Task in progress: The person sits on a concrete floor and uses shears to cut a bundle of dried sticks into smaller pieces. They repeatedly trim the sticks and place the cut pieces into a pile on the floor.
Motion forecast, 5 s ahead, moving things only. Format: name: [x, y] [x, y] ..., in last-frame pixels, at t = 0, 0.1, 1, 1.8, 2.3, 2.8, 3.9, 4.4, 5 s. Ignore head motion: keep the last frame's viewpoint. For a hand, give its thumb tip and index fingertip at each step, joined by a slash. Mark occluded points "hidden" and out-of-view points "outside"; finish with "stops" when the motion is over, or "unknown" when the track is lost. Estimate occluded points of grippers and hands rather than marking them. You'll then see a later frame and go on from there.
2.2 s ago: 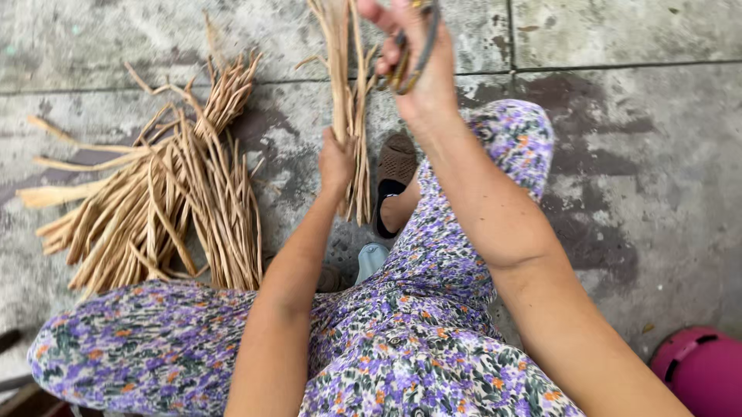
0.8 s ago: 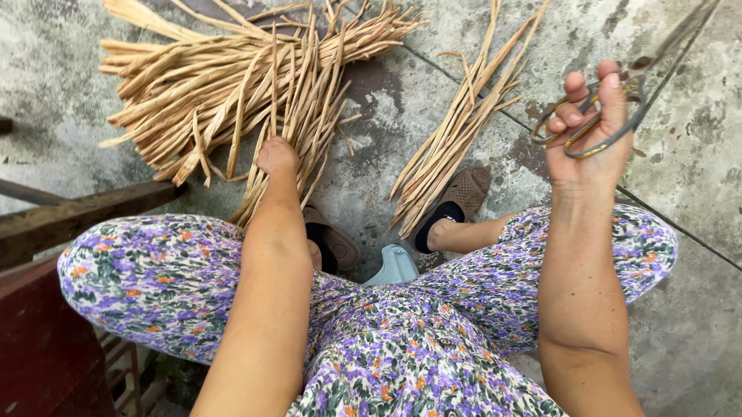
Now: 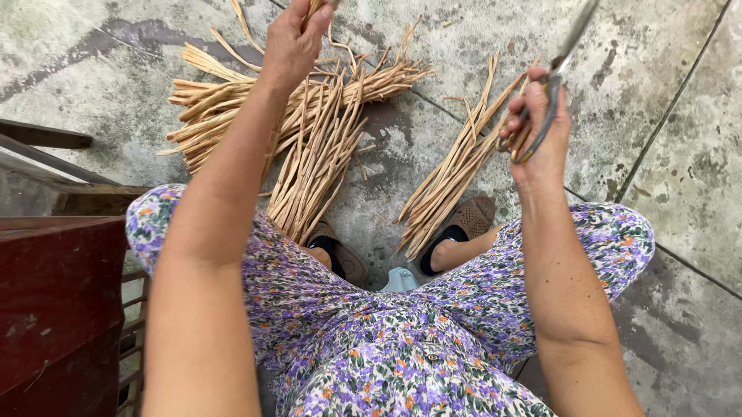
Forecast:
large metal shears: [552, 76] [528, 86] [502, 72] [488, 88] [531, 70] [588, 65] [611, 82] [573, 64] [588, 50]
small bunch of dried stalks: [304, 23] [310, 19] [328, 63] [344, 67] [353, 79] [338, 43] hidden hidden hidden
left hand: [326, 11]/[330, 16] [336, 9]/[342, 19] [354, 56]/[356, 68] [365, 66]/[368, 68] [373, 85]/[355, 86] [359, 32]/[358, 21] [318, 145]/[310, 141] [316, 175]/[311, 176] [311, 154]/[310, 152]
right hand: [532, 88]/[532, 76] [510, 94]/[507, 84] [472, 95]/[478, 86] [459, 107]/[470, 95] [496, 83]/[507, 69] [573, 72]/[555, 66] [589, 90]/[582, 88] [552, 71]/[549, 72] [563, 57]/[557, 57]

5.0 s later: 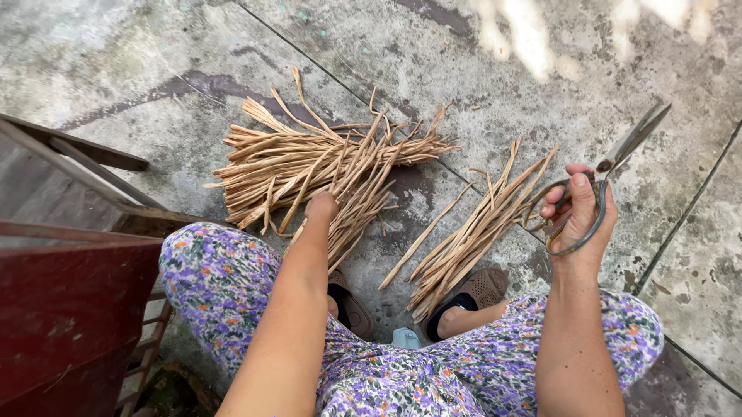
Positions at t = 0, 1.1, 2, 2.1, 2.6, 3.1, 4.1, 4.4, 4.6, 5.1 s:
large metal shears: [601, 171] [568, 165] [516, 162] [517, 161] [545, 158] [570, 148] [639, 180] [645, 185] [646, 181] [616, 178]
small bunch of dried stalks: [330, 191] [375, 122] [372, 150] [376, 149] [374, 148] [382, 160] [416, 178] [492, 206] [487, 215] hidden
left hand: [329, 203]/[328, 201] [392, 126]/[401, 129] [393, 158]/[391, 158] [395, 160]/[389, 160] [392, 159]/[382, 158] [396, 171]/[390, 164] [437, 177]/[432, 172] [499, 217]/[489, 199] [470, 210]/[460, 183] [318, 211]/[312, 211]
right hand: [579, 174]/[573, 170] [538, 174]/[544, 162] [483, 184]/[501, 160] [484, 183]/[501, 158] [511, 169]/[527, 156] [536, 160]/[548, 146] [617, 185]/[608, 176] [620, 185]/[615, 179] [622, 183]/[618, 178] [591, 180]/[592, 178]

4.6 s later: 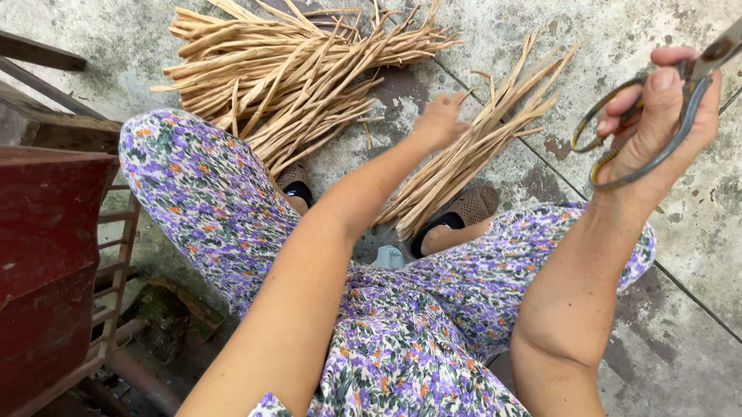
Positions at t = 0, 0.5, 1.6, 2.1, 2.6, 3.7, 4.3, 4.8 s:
large metal shears: [693, 72] [651, 74] [667, 52] [592, 96] [477, 101] [646, 77] [650, 76] [671, 86]
pair of dried stalks: hidden hidden [313, 59] outside [379, 49] [414, 69] [347, 55] [453, 113]
left hand: [469, 127]/[461, 96] [302, 129]/[296, 129] [310, 77]/[304, 80] outside/[346, 4] [408, 55]/[410, 61] [363, 93]/[350, 83] [343, 70]/[335, 71] [453, 118]/[450, 117]
right hand: [663, 74]/[656, 71] [621, 77]/[620, 76] [632, 52]/[630, 53] [559, 108]/[565, 94] [455, 124]/[463, 106] [604, 83]/[627, 73] [610, 79]/[622, 77] [638, 84]/[642, 82]

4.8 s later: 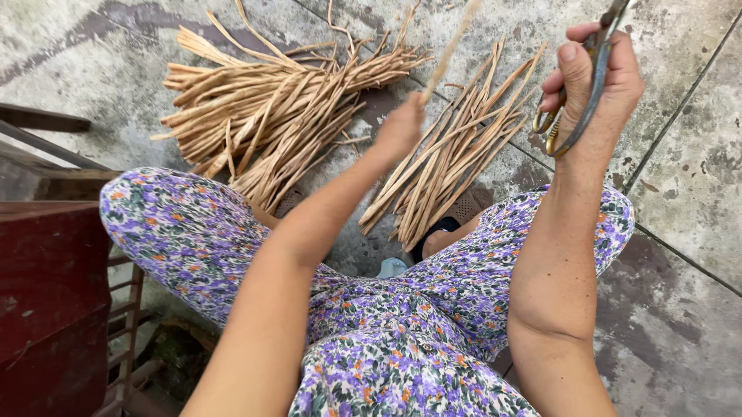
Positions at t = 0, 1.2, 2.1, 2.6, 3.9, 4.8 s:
large metal shears: [602, 37] [578, 26] [594, 44] [478, 76] [469, 62] [515, 51]
small bunch of dried stalks: hidden [292, 154] [243, 17] [302, 29] [327, 60] [315, 54]
left hand: [423, 107]/[420, 107] [294, 153]/[290, 150] [249, 19]/[253, 17] [332, 21]/[334, 34] [350, 70]/[347, 74] [333, 64]/[321, 68]
right hand: [570, 40]/[576, 38] [546, 37]/[553, 32] [554, 55]/[564, 43] [453, 98]/[460, 74] [447, 82]/[453, 74] [475, 69]/[493, 50]

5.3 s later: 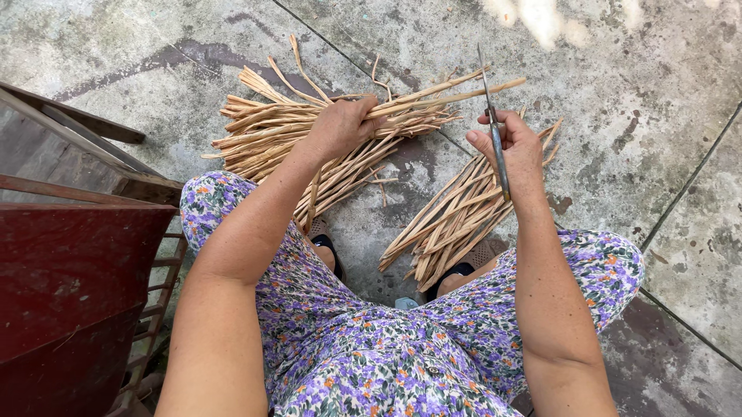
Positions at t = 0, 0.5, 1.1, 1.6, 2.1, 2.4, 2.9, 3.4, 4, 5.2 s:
large metal shears: [492, 116] [563, 113] [599, 129] [609, 123] [568, 117] [565, 117] [566, 112] [533, 125] [554, 111] [498, 125]
small bunch of dried stalks: [373, 111] [374, 96] [477, 166] hidden hidden hidden hidden hidden hidden hidden
small bunch of dried stalks: hidden hidden hidden hidden [333, 198] [329, 189] [323, 64] [367, 91] [360, 101] [369, 127]
left hand: [385, 119]/[368, 115] [387, 104]/[388, 104] [483, 176]/[478, 167] [369, 174]/[359, 157] [329, 193]/[325, 193] [328, 193]/[326, 188] [331, 56]/[340, 54] [380, 99]/[379, 107] [371, 109]/[368, 118] [377, 137]/[380, 124]
right hand: [468, 136]/[483, 122] [537, 119]/[541, 120] [573, 130]/[572, 131] [587, 130]/[587, 131] [546, 124]/[549, 125] [544, 120]/[546, 120] [538, 119]/[540, 113] [507, 138]/[516, 126] [526, 121]/[532, 121] [475, 138]/[486, 128]

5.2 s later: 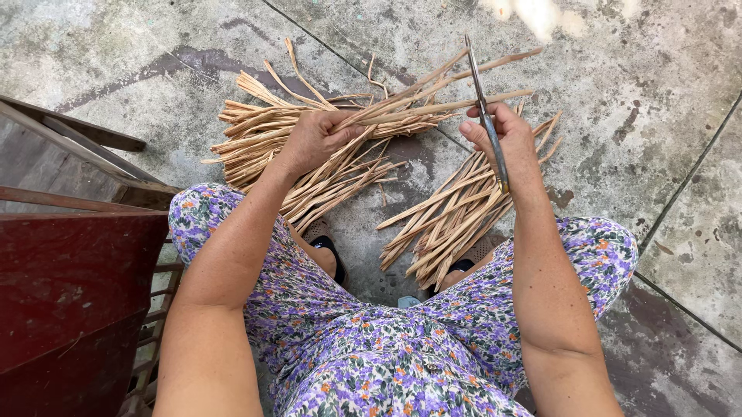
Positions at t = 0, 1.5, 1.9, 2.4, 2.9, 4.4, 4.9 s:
large metal shears: [483, 112] [596, 102] [571, 105] [552, 110] [553, 105] [474, 116] [497, 100]
small bunch of dried stalks: [354, 119] [471, 176] hidden hidden hidden hidden hidden
small bunch of dried stalks: hidden hidden hidden [320, 197] [360, 116] [383, 102] [382, 112]
left hand: [362, 129]/[365, 115] [456, 184]/[446, 161] [334, 189]/[324, 183] [329, 200]/[322, 198] [366, 122]/[364, 121] [393, 105]/[382, 135] [392, 120]/[384, 122]
right hand: [460, 126]/[471, 115] [571, 102]/[571, 104] [549, 107]/[551, 108] [529, 114]/[534, 111] [529, 110]/[533, 104] [452, 136]/[465, 122] [469, 119]/[486, 100]

